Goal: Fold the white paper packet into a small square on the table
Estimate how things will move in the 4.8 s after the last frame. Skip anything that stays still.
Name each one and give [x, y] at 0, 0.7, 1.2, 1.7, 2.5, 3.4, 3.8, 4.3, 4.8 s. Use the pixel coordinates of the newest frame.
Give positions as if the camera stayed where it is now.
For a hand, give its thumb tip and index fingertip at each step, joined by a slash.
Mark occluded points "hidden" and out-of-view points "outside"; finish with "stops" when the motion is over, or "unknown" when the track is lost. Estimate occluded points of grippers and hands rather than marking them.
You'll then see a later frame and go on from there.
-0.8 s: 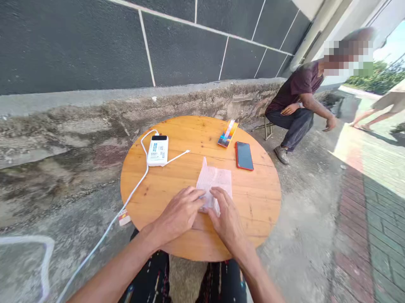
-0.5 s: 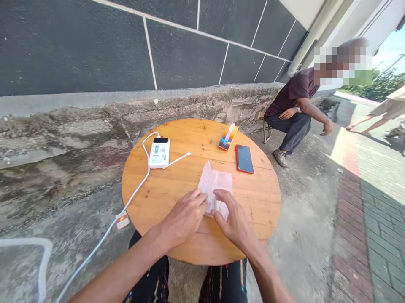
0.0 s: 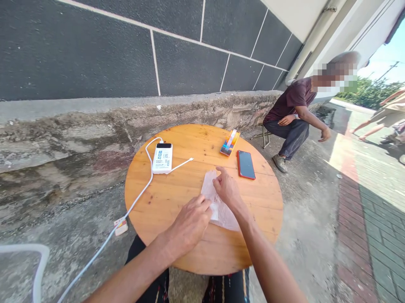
white paper packet: [219, 200] [221, 202] [221, 202] [219, 201] [218, 199] [212, 196] stops
left hand: [209, 216]/[208, 222] [203, 216]/[208, 222] [203, 215]/[209, 222] [203, 216]/[209, 223] [203, 217]/[211, 222] [201, 215]/[214, 216] [203, 214]/[213, 217] [205, 213]/[210, 217] [205, 213]/[217, 206]
right hand: [217, 180]/[216, 168] [248, 212]/[246, 211] [234, 220]/[229, 220] [227, 212]/[232, 222] [222, 208]/[222, 213] [215, 222]/[214, 199] [216, 222]/[218, 201] [216, 215]/[215, 204] [216, 221]/[212, 201]

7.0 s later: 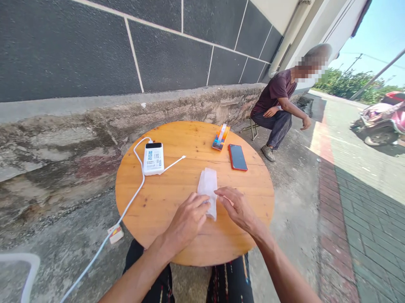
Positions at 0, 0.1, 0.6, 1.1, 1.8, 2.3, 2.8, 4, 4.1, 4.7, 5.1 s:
white paper packet: [208, 192] [207, 192] [209, 189] [207, 206] [207, 211] [207, 210] [207, 209] [204, 205] [204, 206] [206, 203] [207, 203]
left hand: [202, 210]/[213, 210] [202, 210]/[213, 209] [201, 209]/[212, 209] [202, 230]/[214, 229] [207, 210]/[215, 206] [206, 208]/[215, 211] [202, 203]/[212, 210] [201, 209]/[205, 201] [201, 208]/[207, 201] [203, 204]/[205, 195] [205, 207]/[207, 198]
right hand: [221, 197]/[214, 194] [219, 203]/[212, 196] [210, 215]/[207, 200] [211, 240]/[207, 220] [213, 235]/[207, 218] [212, 235]/[207, 218] [212, 222]/[208, 216] [206, 229]/[203, 210] [205, 227]/[203, 210] [203, 203]/[205, 197] [211, 200]/[207, 200]

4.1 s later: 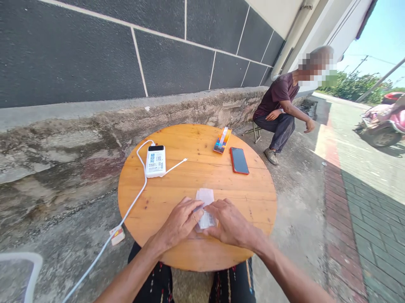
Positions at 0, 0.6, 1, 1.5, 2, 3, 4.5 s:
left hand: [202, 211]/[207, 204] [203, 207]/[206, 198] [205, 210]/[207, 201] [203, 215]/[206, 204] [203, 213]/[206, 203] [205, 205]/[207, 202] [198, 219]/[202, 208]
right hand: [206, 231]/[203, 213] [203, 206]/[205, 200] [212, 203]/[207, 203] [208, 191]/[198, 190] [206, 195]/[199, 200] [208, 217]/[209, 199] [217, 201]/[212, 195]

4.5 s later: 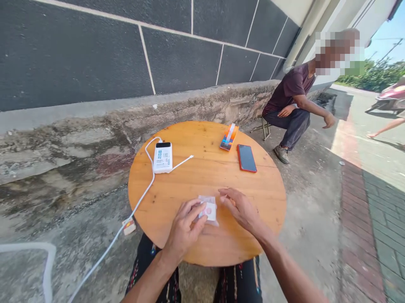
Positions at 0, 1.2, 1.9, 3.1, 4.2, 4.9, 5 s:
right hand: [223, 199]/[218, 193] [209, 193]/[207, 192] [211, 191]/[212, 196] [234, 237]/[226, 227] [231, 247]/[227, 236] [229, 242]/[223, 231] [229, 241]/[223, 231]

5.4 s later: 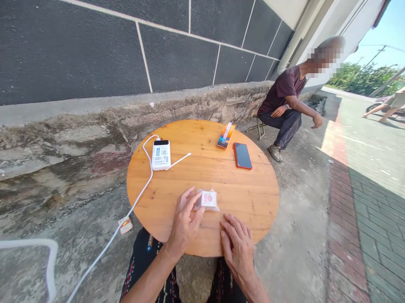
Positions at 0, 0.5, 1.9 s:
right hand: [225, 234]/[220, 224] [210, 211]/[217, 185] [213, 211]/[217, 189]

